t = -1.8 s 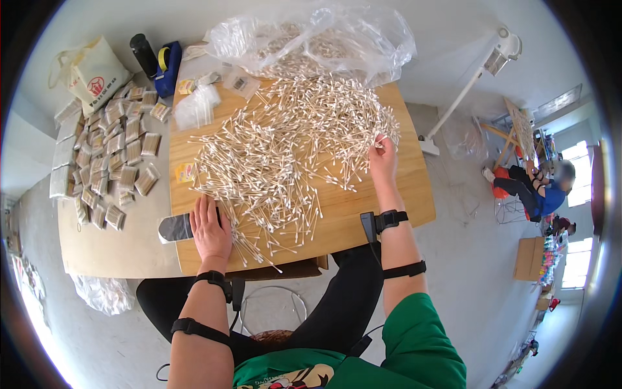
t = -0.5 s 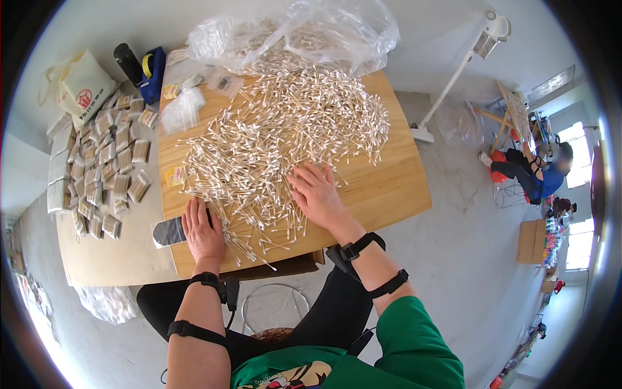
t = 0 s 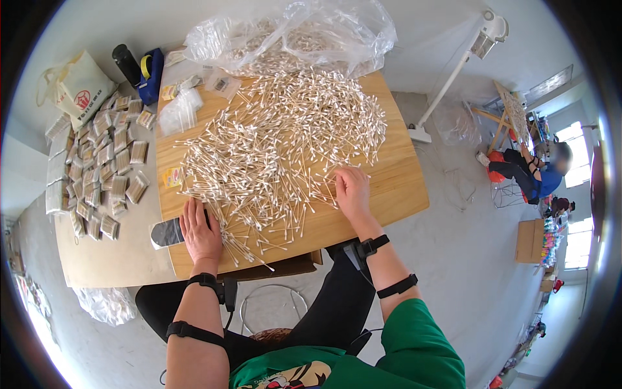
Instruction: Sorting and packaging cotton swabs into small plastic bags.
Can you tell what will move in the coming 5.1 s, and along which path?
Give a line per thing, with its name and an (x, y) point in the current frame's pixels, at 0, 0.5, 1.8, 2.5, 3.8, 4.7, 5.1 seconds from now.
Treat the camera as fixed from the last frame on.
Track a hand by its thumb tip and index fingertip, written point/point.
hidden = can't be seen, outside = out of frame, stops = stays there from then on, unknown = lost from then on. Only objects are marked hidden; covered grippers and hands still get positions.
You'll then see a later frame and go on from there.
few cotton swabs: hidden hidden hidden hidden (299, 142) (296, 139) (316, 128)
right hand: (338, 178)/(336, 173) (307, 148)/(306, 131) (330, 171)/(333, 172) (313, 155)/(309, 154) (303, 145)/(300, 143) (295, 140)/(296, 140) (312, 129)/(314, 129)

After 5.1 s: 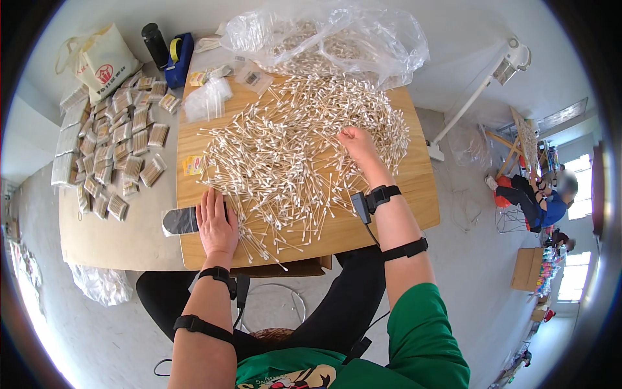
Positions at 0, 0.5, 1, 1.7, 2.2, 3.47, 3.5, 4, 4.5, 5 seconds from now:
few cotton swabs: (341, 134) (322, 144) (339, 136) (360, 143) (290, 295) hidden hidden hidden hidden hidden
right hand: (337, 135)/(338, 135) (327, 150)/(327, 148) (332, 138)/(334, 138) (366, 131)/(358, 137) (294, 298)/(299, 302) (313, 148)/(304, 143) (313, 150)/(305, 146) (338, 178)/(332, 165) (343, 128)/(345, 127) (340, 132)/(346, 131)

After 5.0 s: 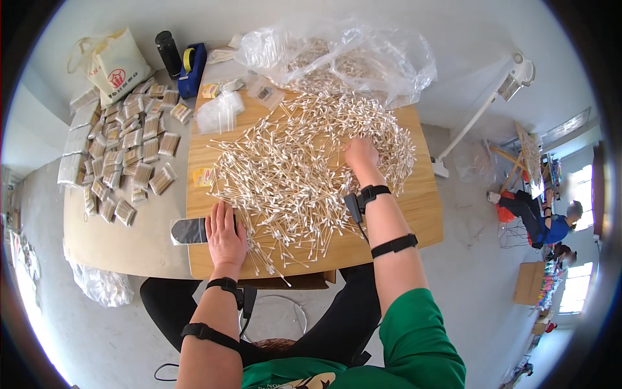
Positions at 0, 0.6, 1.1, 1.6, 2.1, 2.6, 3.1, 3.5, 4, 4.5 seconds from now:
few cotton swabs: hidden (353, 144) (348, 149) (365, 152) (278, 305) (287, 283) hidden hidden hidden hidden
handful of cotton swabs: hidden hidden hidden hidden hidden hidden hidden (369, 117) (367, 123) (315, 154)
right hand: (348, 149)/(353, 148) (352, 148)/(351, 143) (346, 150)/(349, 152) (368, 156)/(365, 147) (279, 311)/(280, 315) (286, 292)/(288, 274) (375, 156)/(378, 140) (370, 132)/(360, 111) (374, 123)/(376, 111) (322, 143)/(323, 145)

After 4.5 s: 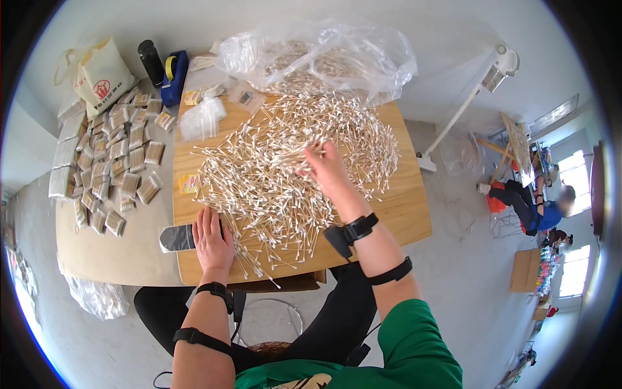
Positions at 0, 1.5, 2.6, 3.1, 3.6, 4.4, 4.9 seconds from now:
single cotton swab: hidden hidden hidden hidden (340, 129) (321, 190) (298, 276)
right hand: (305, 144)/(307, 146) (327, 147)/(326, 132) (322, 148)/(320, 136) (347, 136)/(348, 122) (341, 133)/(344, 129) (319, 196)/(321, 198) (300, 286)/(306, 285)

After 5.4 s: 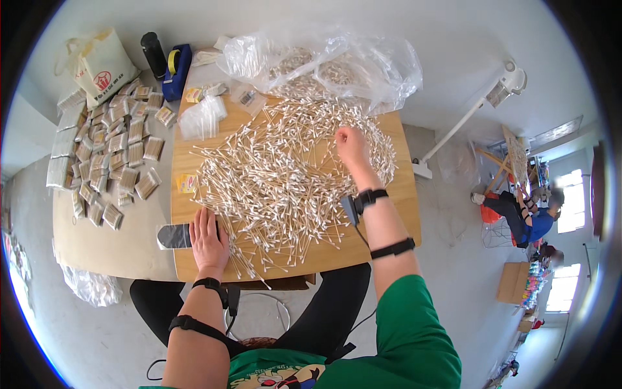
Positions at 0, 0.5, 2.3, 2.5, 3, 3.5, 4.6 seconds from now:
right hand: (334, 138)/(334, 136) (338, 124)/(341, 120) (317, 172)/(310, 163) (327, 182)/(321, 174) (340, 146)/(336, 139) (325, 156)/(321, 149) (336, 146)/(331, 135)

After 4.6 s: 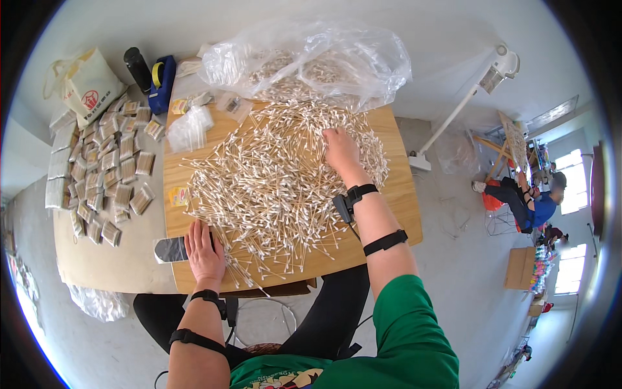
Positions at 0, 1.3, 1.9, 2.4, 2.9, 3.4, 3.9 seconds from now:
few cotton swabs: hidden hidden (334, 157) (327, 129) (326, 129) (319, 131) (338, 136)
right hand: (331, 147)/(325, 136) (320, 138)/(320, 138) (335, 153)/(335, 152) (326, 131)/(323, 132) (324, 137)/(328, 137) (322, 138)/(323, 137) (342, 134)/(342, 131)

